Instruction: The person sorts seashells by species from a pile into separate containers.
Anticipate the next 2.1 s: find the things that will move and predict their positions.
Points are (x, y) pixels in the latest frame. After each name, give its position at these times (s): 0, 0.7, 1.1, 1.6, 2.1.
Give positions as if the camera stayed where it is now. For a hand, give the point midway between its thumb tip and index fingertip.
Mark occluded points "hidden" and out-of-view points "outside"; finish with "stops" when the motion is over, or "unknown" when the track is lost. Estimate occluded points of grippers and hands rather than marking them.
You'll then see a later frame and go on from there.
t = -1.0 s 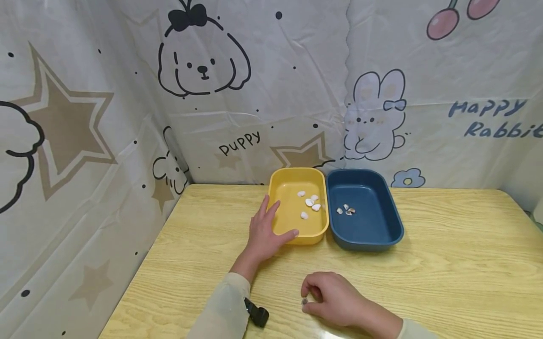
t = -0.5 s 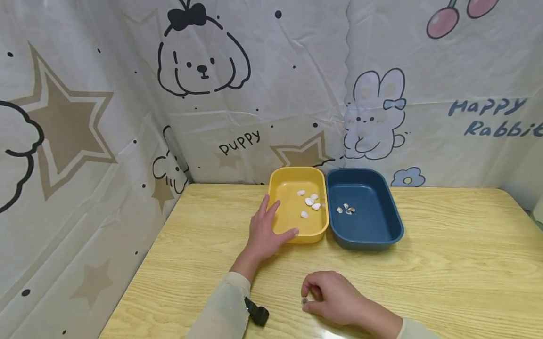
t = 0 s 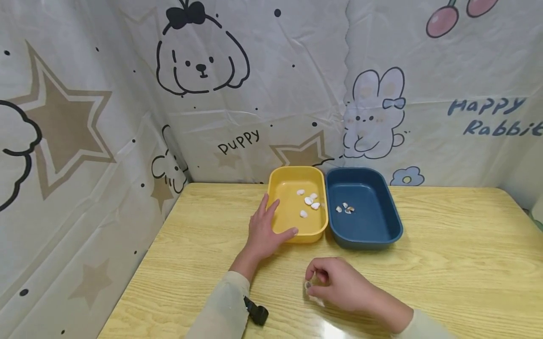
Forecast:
small gray seashell: (308, 285) (323, 236) (333, 212) (340, 195) (341, 187)
right hand: (307, 283) (320, 236) (331, 213) (338, 195) (339, 187)

